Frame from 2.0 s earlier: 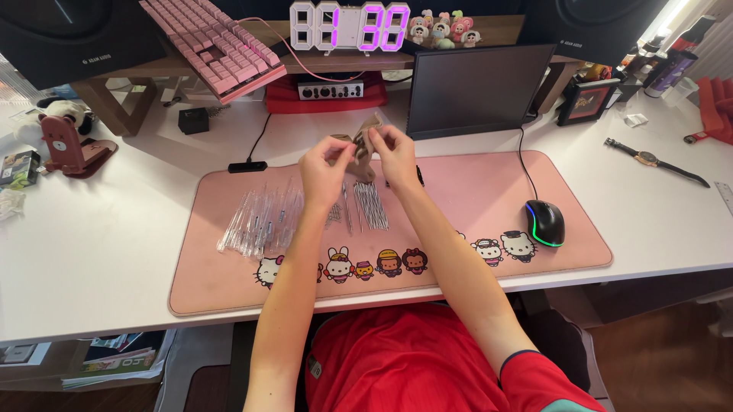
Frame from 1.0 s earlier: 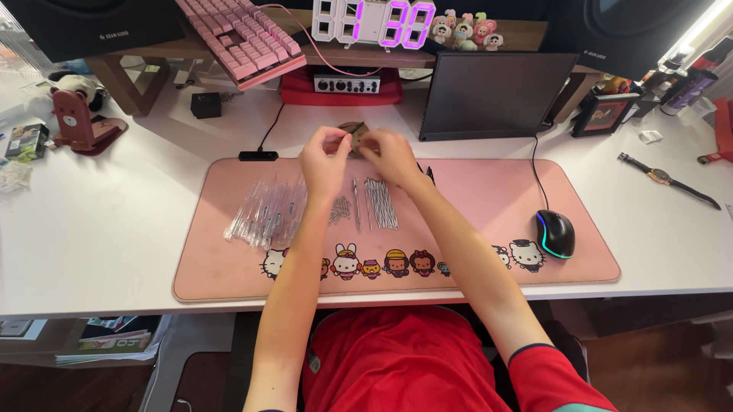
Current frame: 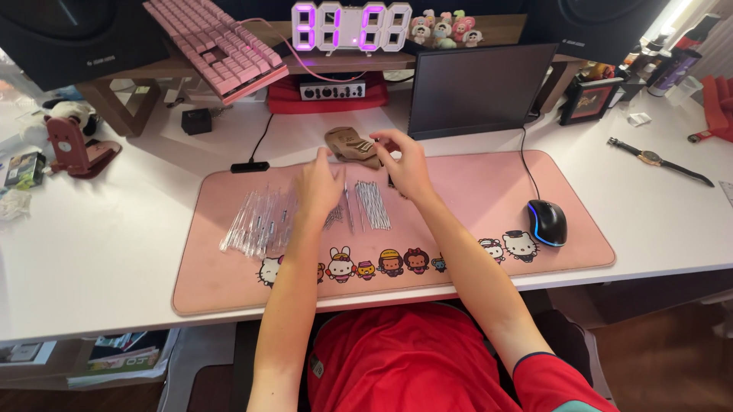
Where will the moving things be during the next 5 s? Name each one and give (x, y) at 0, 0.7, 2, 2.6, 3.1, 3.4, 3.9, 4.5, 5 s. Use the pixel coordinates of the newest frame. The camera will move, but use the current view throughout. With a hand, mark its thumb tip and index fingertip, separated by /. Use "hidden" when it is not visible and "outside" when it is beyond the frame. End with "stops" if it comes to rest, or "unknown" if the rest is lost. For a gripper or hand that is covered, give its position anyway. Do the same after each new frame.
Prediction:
clear pen barrel with refill: (347, 207) (350, 214) (366, 184) (366, 186) (366, 186) (366, 187) (366, 186) (361, 187) (359, 187)
black pen tip: hidden hidden (388, 142) (383, 145) (384, 144) (383, 144) (383, 145) (371, 155) (368, 155)
left hand: (343, 169)/(332, 158) (354, 186)/(346, 171) (375, 165)/(375, 157) (375, 165)/(374, 157) (375, 166)/(374, 158) (375, 165)/(375, 158) (373, 164)/(374, 157) (371, 159)/(371, 154) (368, 156)/(369, 151)
right hand: (377, 146)/(371, 135) (387, 136)/(381, 130) (393, 129)/(390, 123) (388, 131)/(384, 127) (389, 133)/(385, 128) (389, 132)/(385, 127) (388, 134)/(384, 129) (371, 144)/(367, 141) (367, 146)/(363, 144)

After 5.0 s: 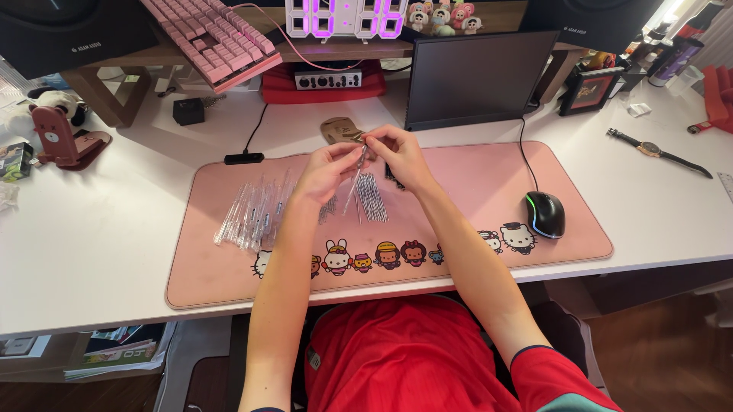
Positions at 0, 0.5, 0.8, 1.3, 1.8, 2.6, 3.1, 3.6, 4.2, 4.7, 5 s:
clear pen barrel with refill: (355, 180) (346, 180) (354, 173) (360, 161) (363, 162) (363, 161) (365, 163) (367, 160) (365, 160) (382, 130) (381, 129)
black pen tip: (364, 148) (359, 147) (369, 143) (371, 123) (372, 126) (374, 125) (374, 129) (375, 126) (375, 127) (408, 116) (407, 118)
left hand: (365, 149)/(365, 143) (357, 143)/(358, 140) (364, 149)/(366, 148) (363, 150)/(368, 151) (368, 152)/(371, 151) (368, 152)/(370, 150) (370, 155)/(372, 152) (371, 154)/(373, 152) (372, 147)/(373, 144) (300, 121)/(362, 137) (291, 121)/(359, 131)
right hand: (364, 138)/(360, 136) (358, 146)/(355, 137) (372, 134)/(370, 125) (365, 141)/(370, 112) (365, 139)/(369, 114) (367, 140)/(374, 114) (368, 141)/(376, 122) (370, 142)/(374, 115) (367, 137)/(374, 113) (397, 118)/(409, 105) (396, 120)/(408, 105)

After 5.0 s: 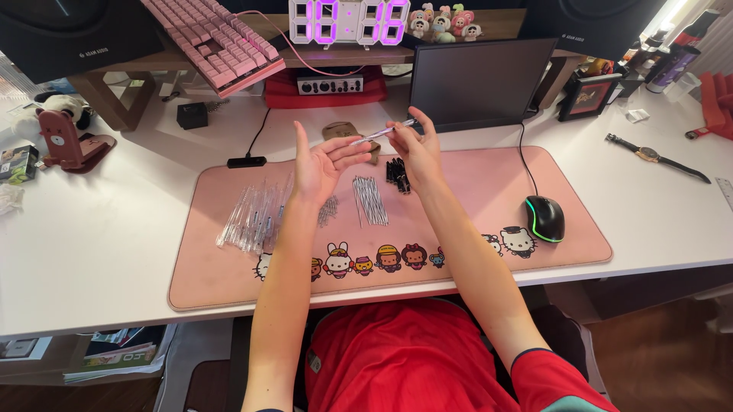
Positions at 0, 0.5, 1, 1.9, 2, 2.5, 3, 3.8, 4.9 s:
clear pen barrel with refill: (381, 134) (343, 134) (369, 156) (350, 155) (358, 165) (370, 136) (428, 187) (460, 190) (469, 203)
black pen tip: (408, 122) hidden hidden hidden hidden (397, 125) hidden hidden (481, 226)
left hand: (293, 125)/(360, 135) (354, 137)/(358, 132) (360, 143)/(374, 154) (346, 139)/(355, 141) (363, 147)/(369, 156) (330, 130)/(353, 136) (367, 158)/(378, 159) (241, 166)/(235, 168) (320, 125)/(324, 119)
right hand: (396, 124)/(408, 110) (362, 146)/(371, 145) (373, 130)/(367, 139) (381, 129)/(362, 130) (378, 133)/(362, 134) (408, 115)/(398, 121) (443, 210)/(450, 207) (447, 206)/(464, 201) (361, 114)/(362, 116)

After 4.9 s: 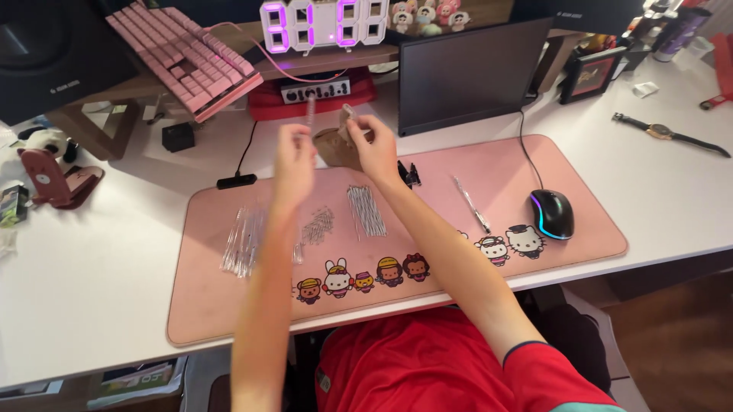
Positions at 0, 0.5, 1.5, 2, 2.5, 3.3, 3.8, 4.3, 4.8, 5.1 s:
clear empty pen barrel: (309, 118) (341, 135) (349, 146) (346, 152) (345, 147) (344, 155) (340, 155) (342, 153) (340, 149) (347, 151)
left hand: (305, 139)/(309, 132) (347, 154)/(340, 151) (349, 162)/(342, 161) (341, 162)/(335, 162) (342, 165)/(337, 163) (342, 167)/(337, 163) (336, 162)/(332, 161) (339, 165)/(334, 162) (336, 162)/(332, 161) (343, 170)/(338, 165)
right hand: (348, 122)/(350, 123) (343, 137)/(337, 143) (359, 127)/(350, 142) (357, 126)/(352, 133) (346, 126)/(341, 135) (349, 125)/(352, 136) (364, 125)/(361, 133) (347, 131)/(349, 136) (338, 136)/(339, 137) (347, 128)/(343, 136)

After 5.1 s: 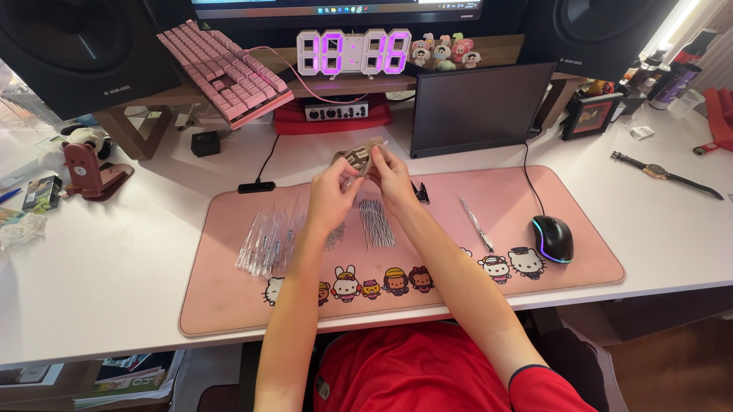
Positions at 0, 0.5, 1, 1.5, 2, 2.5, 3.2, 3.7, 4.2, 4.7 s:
clear empty pen barrel: (366, 165) (366, 164) (361, 166) (355, 166) (347, 163) (325, 157) (349, 161) (354, 167) stops
left hand: (362, 181)/(357, 176) (359, 179)/(355, 175) (358, 171)/(356, 172) (353, 169)/(350, 166) (348, 163)/(347, 156) (313, 149)/(327, 150) (346, 163)/(346, 159) (352, 170)/(347, 166) (356, 173)/(355, 173) (359, 175)/(355, 176)
right hand: (368, 144)/(364, 151) (366, 144)/(362, 152) (382, 143)/(377, 147) (381, 144)/(378, 145) (379, 146)/(377, 149) (373, 148)/(371, 150) (366, 147)/(363, 151) (361, 152)/(358, 160) (372, 148)/(364, 149) (360, 154)/(356, 163)

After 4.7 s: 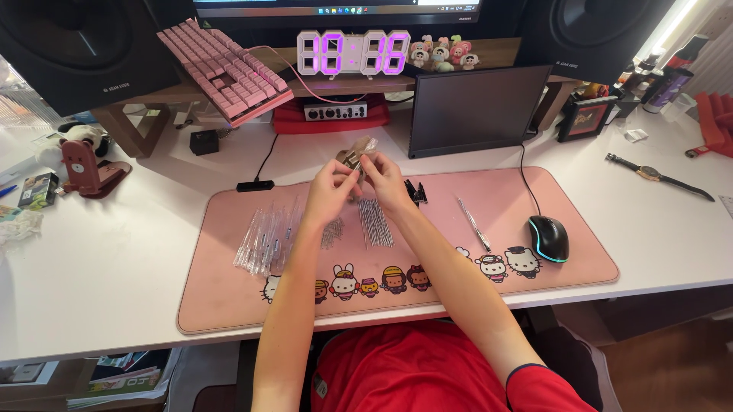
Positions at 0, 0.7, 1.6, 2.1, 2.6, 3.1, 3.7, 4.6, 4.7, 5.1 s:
brown cloth with pale stripes: (356, 154) (360, 158) (361, 162) (360, 156) (352, 167) (352, 170) (351, 169) (353, 158) stops
clear empty pen barrel: (357, 162) (351, 169) (343, 169) (339, 162) (326, 154) (329, 153) (327, 154) (345, 160) stops
left hand: (359, 174)/(354, 176) (355, 175)/(350, 175) (350, 168)/(346, 170) (345, 162)/(342, 163) (329, 152)/(329, 148) (332, 153)/(337, 146) (331, 151)/(337, 145) (343, 159)/(339, 170) (345, 161)/(339, 173) (354, 169)/(342, 170)
right hand: (359, 153)/(356, 163) (371, 147)/(364, 151) (375, 144)/(368, 146) (369, 143)/(369, 145) (360, 148)/(360, 151) (361, 149)/(359, 153) (358, 151)/(360, 153) (355, 152)/(354, 148) (355, 153)/(353, 149) (352, 151)/(351, 155)

